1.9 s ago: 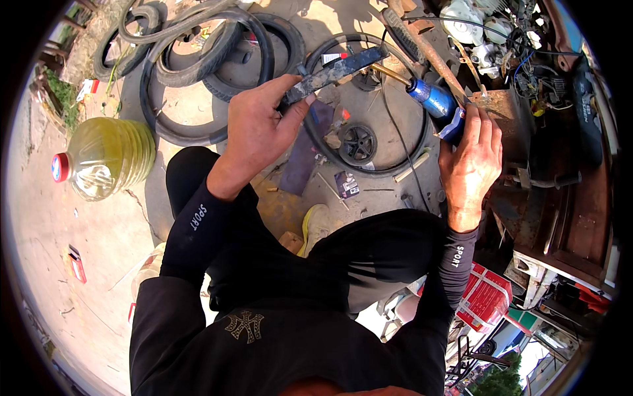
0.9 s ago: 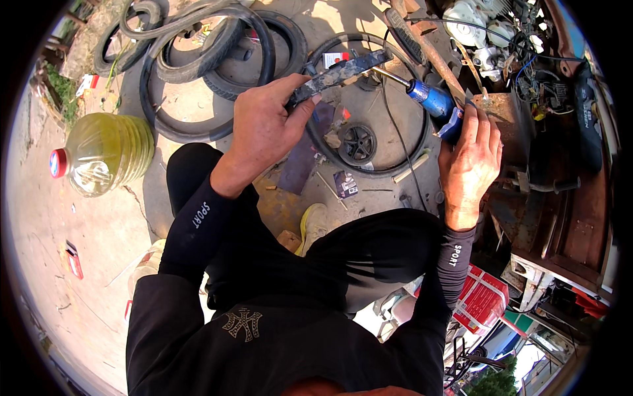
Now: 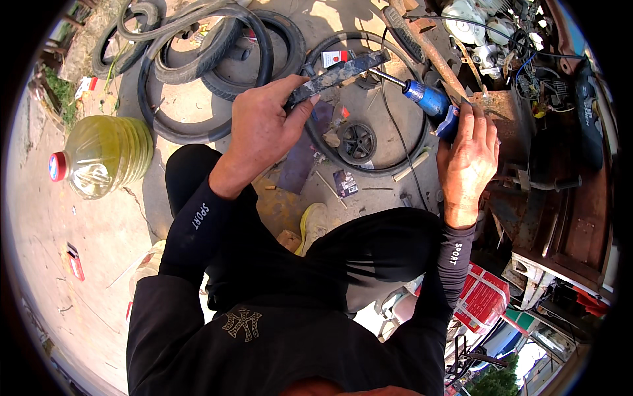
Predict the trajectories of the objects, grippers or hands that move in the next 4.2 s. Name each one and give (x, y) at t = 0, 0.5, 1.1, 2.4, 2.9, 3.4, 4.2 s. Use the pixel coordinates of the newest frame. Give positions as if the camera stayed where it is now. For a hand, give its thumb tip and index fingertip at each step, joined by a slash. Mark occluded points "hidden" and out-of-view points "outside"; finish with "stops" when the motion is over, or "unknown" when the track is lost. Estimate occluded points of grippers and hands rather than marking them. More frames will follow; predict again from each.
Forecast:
black drum brake plate with silver lever: (335, 75) (335, 79) (336, 79) (308, 76) (364, 86) (332, 100) (335, 112)
blue oil bottle with long nozzle: (437, 106) (436, 108) (433, 110) (400, 213) hidden hidden hidden
left hand: (314, 97)/(306, 87) (316, 98)/(307, 89) (315, 103)/(311, 89) (297, 94)/(290, 94) (351, 107)/(347, 110) (311, 115)/(307, 121) (313, 123)/(308, 128)
right hand: (455, 137)/(465, 100) (454, 136)/(464, 100) (449, 140)/(459, 103) (390, 209)/(400, 218) (458, 193)/(459, 180) (398, 114)/(406, 111) (435, 65)/(413, 61)

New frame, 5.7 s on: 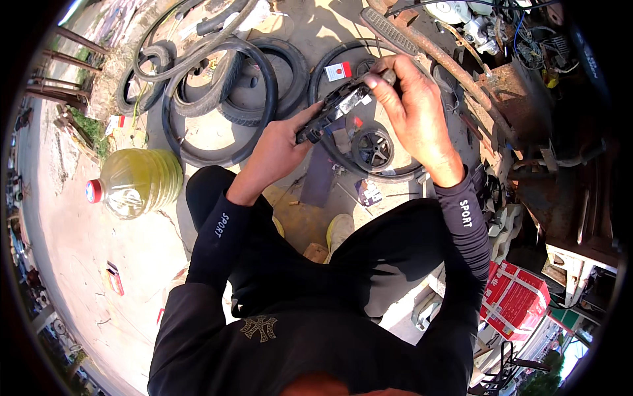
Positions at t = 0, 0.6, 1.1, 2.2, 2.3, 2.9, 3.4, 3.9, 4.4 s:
black drum brake plate with silver lever: (336, 107) (324, 120) (347, 108) (346, 102) (336, 113) (368, 112) (331, 90) (334, 103) (337, 106)
left hand: (315, 131)/(319, 101) (318, 136)/(318, 110) (320, 137)/(327, 108) (320, 129)/(329, 101) (314, 132)/(323, 104) (345, 159)/(335, 100) (328, 120)/(324, 106) (316, 129)/(317, 108) (315, 130)/(316, 108)
right hand: (370, 77)/(378, 71) (330, 105)/(351, 95) (405, 55)/(392, 62) (395, 53)/(402, 53) (367, 86)/(374, 67) (417, 60)/(407, 45) (391, 81)/(380, 81) (409, 57)/(404, 48) (401, 58)/(393, 54)

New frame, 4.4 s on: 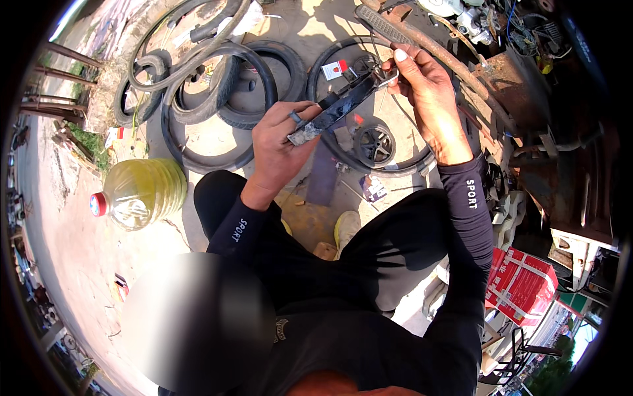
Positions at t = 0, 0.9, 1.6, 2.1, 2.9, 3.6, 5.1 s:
black drum brake plate with silver lever: (336, 105) (334, 106) (341, 112) (347, 118) (345, 119) (347, 119) (320, 93)
right hand: (396, 54)/(387, 50) (387, 56)/(381, 60) (387, 57)/(378, 54) (387, 59)/(379, 55) (389, 59)/(382, 57) (394, 61)/(388, 60) (380, 91)/(369, 58)

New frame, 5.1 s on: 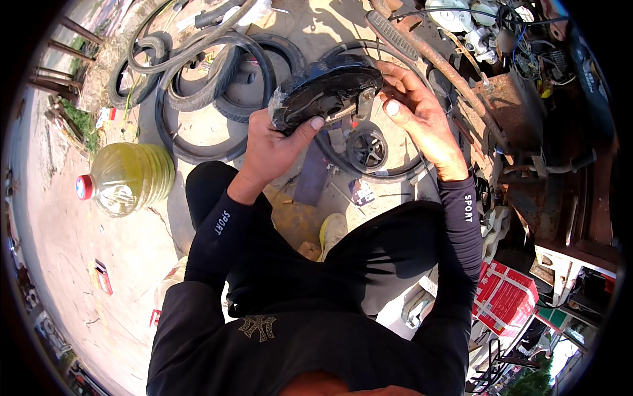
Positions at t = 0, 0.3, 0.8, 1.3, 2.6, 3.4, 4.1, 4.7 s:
black drum brake plate with silver lever: (326, 94) (329, 93) (336, 100) (337, 99) (330, 94) (315, 103) (314, 117) (316, 117)
left hand: (320, 120)/(319, 109) (324, 122)/(324, 113) (325, 127)/(329, 121) (326, 129)/(331, 117) (321, 118)/(321, 99) (300, 98)/(303, 83) (310, 124)/(296, 108) (311, 123)/(296, 109)
right hand: (388, 99)/(379, 65) (367, 110)/(358, 79) (374, 118)/(372, 80) (372, 120)/(372, 90) (363, 116)/(369, 85) (349, 118)/(354, 88) (347, 150)/(359, 98) (348, 147)/(359, 102)

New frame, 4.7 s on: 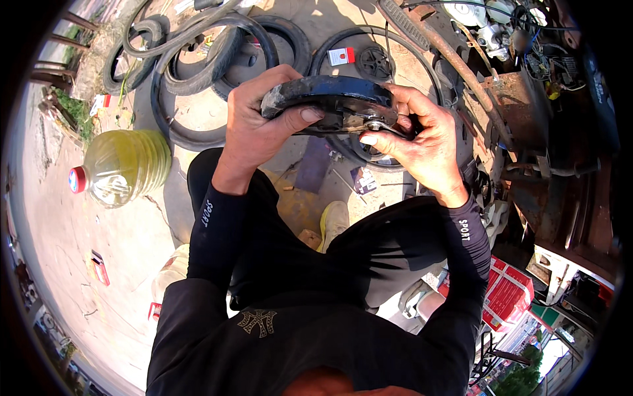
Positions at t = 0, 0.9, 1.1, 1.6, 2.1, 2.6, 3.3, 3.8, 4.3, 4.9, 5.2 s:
black drum brake plate with silver lever: (330, 104) (333, 100) (334, 97) (336, 99) (335, 98) (333, 96) (326, 91) (334, 96) (321, 98) (327, 97) (329, 101)
left hand: (326, 111)/(310, 94) (322, 93)/(319, 76) (322, 92)/(322, 77) (322, 87)/(323, 72) (322, 81)/(326, 70) (320, 76)/(324, 71) (313, 69)/(316, 73) (307, 73)/(315, 73) (299, 72)/(308, 75) (303, 68)/(315, 70) (308, 71)/(320, 78)
right hand: (363, 139)/(377, 91) (367, 137)/(380, 92) (367, 130)/(377, 89) (372, 130)/(378, 90) (373, 128)/(378, 94) (376, 120)/(376, 93) (407, 93)/(394, 82) (411, 85)/(400, 80) (397, 84)/(389, 80) (392, 112)/(387, 122) (397, 101)/(391, 122)

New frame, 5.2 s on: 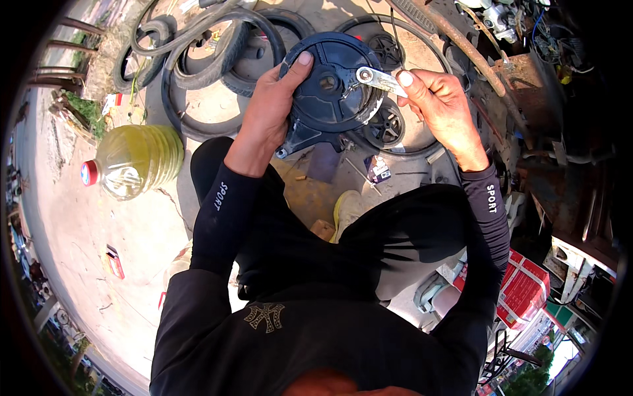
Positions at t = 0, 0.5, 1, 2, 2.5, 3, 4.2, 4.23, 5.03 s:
black drum brake plate with silver lever: (330, 82) (328, 84) (266, 98) (292, 120) (326, 115) (376, 89) (341, 71) (336, 76) (356, 73)
left hand: (307, 55)/(321, 62) (304, 58)/(312, 62) (264, 75)/(261, 76) (299, 94)/(293, 91) (327, 116)/(315, 108) (369, 104)/(355, 93) (340, 76)/(318, 83) (336, 74)/(316, 82) (356, 76)/(338, 81)
right hand: (398, 78)/(396, 102) (421, 62)/(417, 58) (447, 226)/(444, 226) (370, 239)/(373, 235) (390, 217)/(390, 215) (402, 63)/(396, 70) (388, 37)/(389, 50) (368, 36)/(377, 43) (407, 43)/(396, 55)

